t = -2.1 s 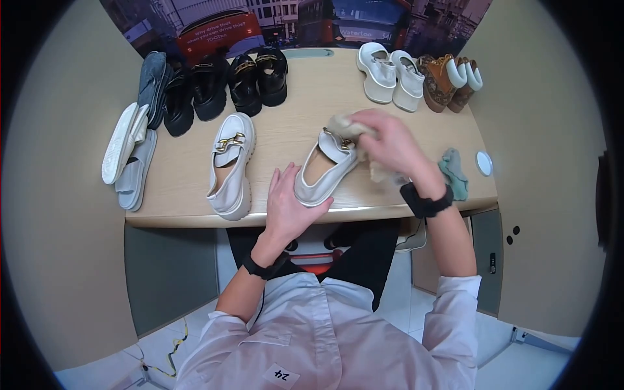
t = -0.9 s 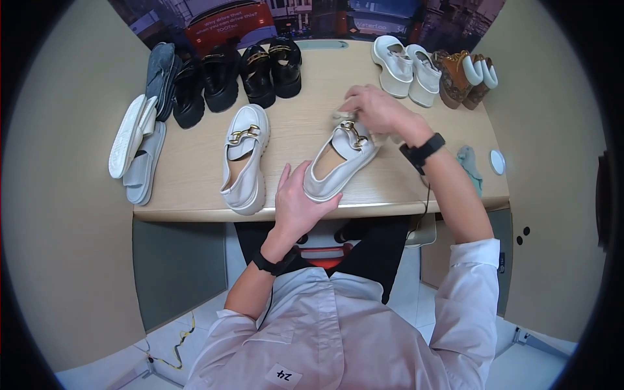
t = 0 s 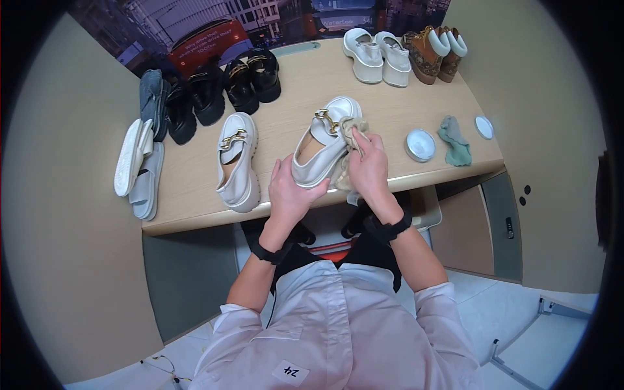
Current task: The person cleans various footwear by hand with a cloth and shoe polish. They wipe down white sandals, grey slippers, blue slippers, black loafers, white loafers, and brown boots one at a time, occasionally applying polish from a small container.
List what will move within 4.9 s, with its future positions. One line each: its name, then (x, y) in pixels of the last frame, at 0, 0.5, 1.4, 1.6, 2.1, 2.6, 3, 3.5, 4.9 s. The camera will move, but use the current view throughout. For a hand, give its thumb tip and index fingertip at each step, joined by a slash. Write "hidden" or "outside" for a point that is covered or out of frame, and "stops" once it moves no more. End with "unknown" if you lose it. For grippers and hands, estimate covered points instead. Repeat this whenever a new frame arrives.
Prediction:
white loafer with gold buckle: (325, 141) (327, 136) (324, 136) (321, 136) (320, 142) (316, 165) (318, 148) (321, 140) (327, 142)
beige cloth: (351, 139) (323, 168) (307, 172) (332, 159) (343, 107) (294, 161) (325, 120) (385, 97) (425, 96)
left hand: (323, 181)/(296, 157) (325, 184)/(300, 159) (323, 187)/(302, 159) (325, 185)/(293, 155) (322, 180)/(283, 155) (320, 179)/(290, 156) (318, 177)/(290, 156) (319, 179)/(289, 156) (328, 185)/(298, 160)
right hand: (357, 152)/(353, 130) (326, 192)/(319, 167) (318, 190)/(296, 176) (343, 180)/(323, 163) (354, 119)/(328, 102) (295, 153)/(286, 164) (311, 106)/(306, 115) (375, 80)/(371, 84) (425, 96)/(430, 79)

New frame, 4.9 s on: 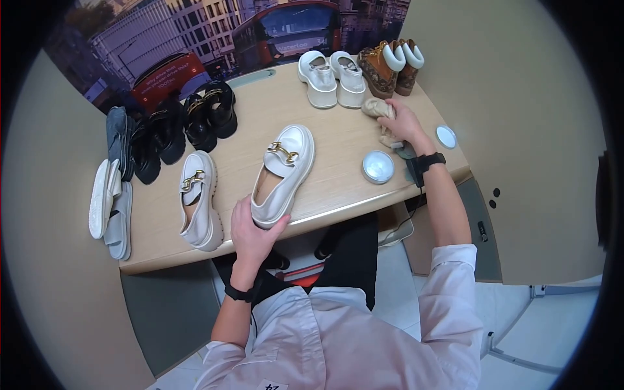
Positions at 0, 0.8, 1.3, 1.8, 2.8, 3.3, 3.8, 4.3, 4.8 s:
white loafer with gold buckle: (283, 175) (281, 175) (276, 175) (295, 166) (287, 156) (314, 144) (326, 139) stops
white loafer with gold buckle: (199, 200) (199, 200) (199, 200) (199, 200) (194, 199) (214, 197) (219, 191) stops
round tin of shoe polish: (377, 167) (377, 167) (377, 167) (377, 167) (377, 167) (377, 167) (377, 167) (377, 167) (294, 231)
left hand: (286, 219)/(255, 197) (285, 224)/(253, 192) (193, 250)/(166, 240) (220, 235)/(181, 222) (207, 234)/(182, 223) (219, 237)/(189, 221) (228, 232)/(198, 215) (231, 235)/(199, 216) (237, 237)/(287, 228)
right hand: (380, 116)/(386, 97) (294, 194)/(325, 142) (255, 221)/(291, 162) (312, 205)/(342, 150) (323, 165)/(279, 127) (335, 148)/(298, 114) (410, 110)/(424, 96) (367, 185)/(386, 139) (297, 255)/(292, 192)

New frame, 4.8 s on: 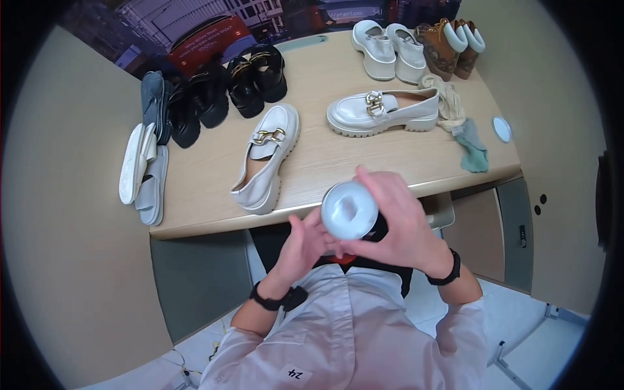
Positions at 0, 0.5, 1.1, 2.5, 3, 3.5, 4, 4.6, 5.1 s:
green-grey cloth: (471, 145) (471, 145) (476, 144) (335, 235) (373, 233) (471, 205) (484, 213) (471, 210) (378, 169)
round tin of shoe polish: (349, 210) (318, 223) (322, 221) (323, 220) (327, 218) (388, 181) (430, 156) (435, 154) (435, 154)
left hand: (284, 211)/(338, 204) (287, 199)/(337, 200) (295, 197)/(338, 203) (312, 222)/(331, 187) (313, 221)/(329, 187) (397, 204)/(379, 158) (439, 175)/(423, 139) (342, 220)/(340, 220) (279, 196)/(239, 175)
right hand: (350, 238)/(357, 167) (473, 124)/(488, 116) (472, 145)/(478, 131) (342, 255)/(334, 228) (376, 220)/(358, 228) (481, 194)/(470, 186) (495, 205)/(486, 194) (484, 202)/(469, 189) (381, 159)/(371, 156)

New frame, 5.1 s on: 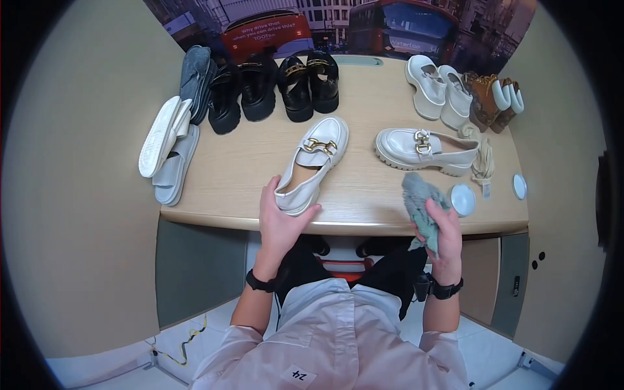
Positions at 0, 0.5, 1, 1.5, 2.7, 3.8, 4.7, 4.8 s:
white loafer with gold buckle: (311, 165) (299, 185) (300, 184) (301, 184) (303, 186) (310, 182) (314, 179) (314, 179)
green-grey cloth: (423, 207) (401, 196) (359, 172) (349, 197) (363, 169) (345, 190) (309, 213) (301, 216)
left hand: (317, 208)/(279, 178) (271, 221)/(259, 177) (282, 219)/(264, 178) (282, 218)/(265, 180) (284, 214)/(264, 181) (301, 217)/(271, 187) (306, 225)/(280, 191) (304, 223)/(281, 193)
right hand: (429, 199)/(417, 192) (395, 191)/(399, 172) (361, 184)/(361, 157) (351, 209)/(350, 186) (374, 186)/(363, 160) (343, 198)/(352, 177) (309, 227)/(312, 203) (302, 232)/(302, 207)

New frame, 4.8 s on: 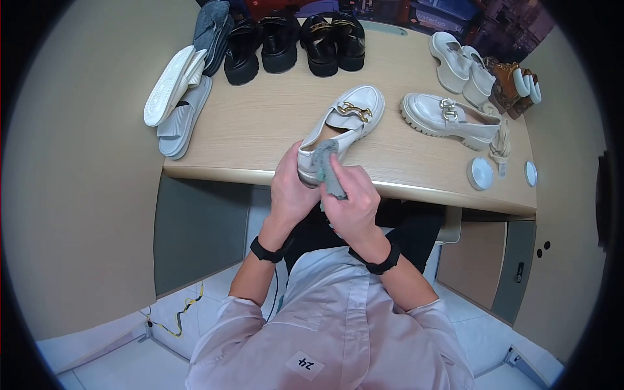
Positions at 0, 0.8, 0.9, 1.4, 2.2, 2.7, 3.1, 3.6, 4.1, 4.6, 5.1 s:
white loafer with gold buckle: (340, 132) (337, 141) (336, 141) (334, 141) (333, 140) (332, 139) (344, 137) (357, 130) (349, 129) stops
green-grey cloth: (329, 167) (442, 118) (424, 116) (377, 116) (368, 109) (386, 107) (406, 157) (377, 186) (367, 186) (376, 152) (378, 118)
left hand: (327, 179)/(304, 144) (311, 183)/(293, 140) (308, 182)/(292, 138) (309, 179)/(294, 140) (315, 173)/(292, 138) (306, 167)/(281, 132) (303, 144)/(286, 116) (313, 118)/(318, 93) (359, 185)/(318, 147) (347, 184)/(315, 138) (344, 183)/(313, 138)
right hand: (328, 185)/(332, 156) (439, 121)/(440, 103) (430, 124)/(425, 101) (391, 125)/(390, 123) (386, 120)/(379, 109) (397, 115)/(386, 103) (413, 161)/(406, 146) (380, 194)/(379, 174) (378, 202)/(365, 177) (385, 165)/(374, 145) (390, 125)/(381, 104)

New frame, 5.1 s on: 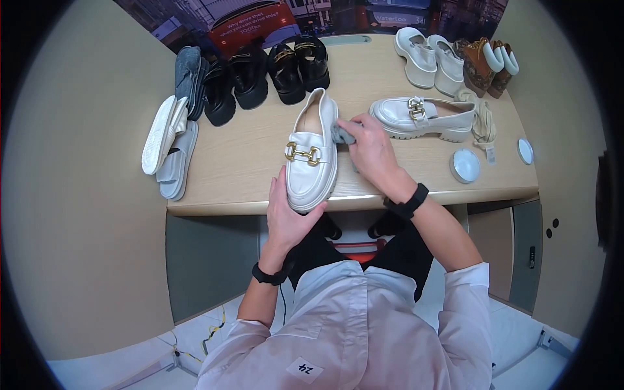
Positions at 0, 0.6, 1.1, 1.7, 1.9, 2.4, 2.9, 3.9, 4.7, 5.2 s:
white loafer with gold buckle: (312, 149) (312, 152) (314, 152) (314, 152) (314, 152) (297, 157) (291, 147) (276, 153) (300, 150) (300, 150)
green-grey cloth: (342, 135) (330, 103) (351, 121) (355, 115) (343, 92) (333, 86) (340, 113) (308, 206) (493, 228) (487, 225)
left hand: (321, 203)/(284, 167) (320, 204)/(284, 165) (320, 204)/(286, 166) (318, 205)/(288, 163) (318, 205)/(288, 163) (278, 210)/(261, 160) (257, 189)/(234, 155) (211, 134)/(207, 121) (477, 116)/(469, 102) (472, 103)/(461, 96)
right hand: (356, 139)/(342, 121) (339, 122)/(329, 102) (356, 127)/(345, 113) (360, 115)/(346, 104) (353, 95)/(341, 83) (345, 99)/(337, 89) (352, 124)/(343, 113) (315, 206)/(304, 179) (493, 235)/(496, 214) (488, 230)/(489, 210)

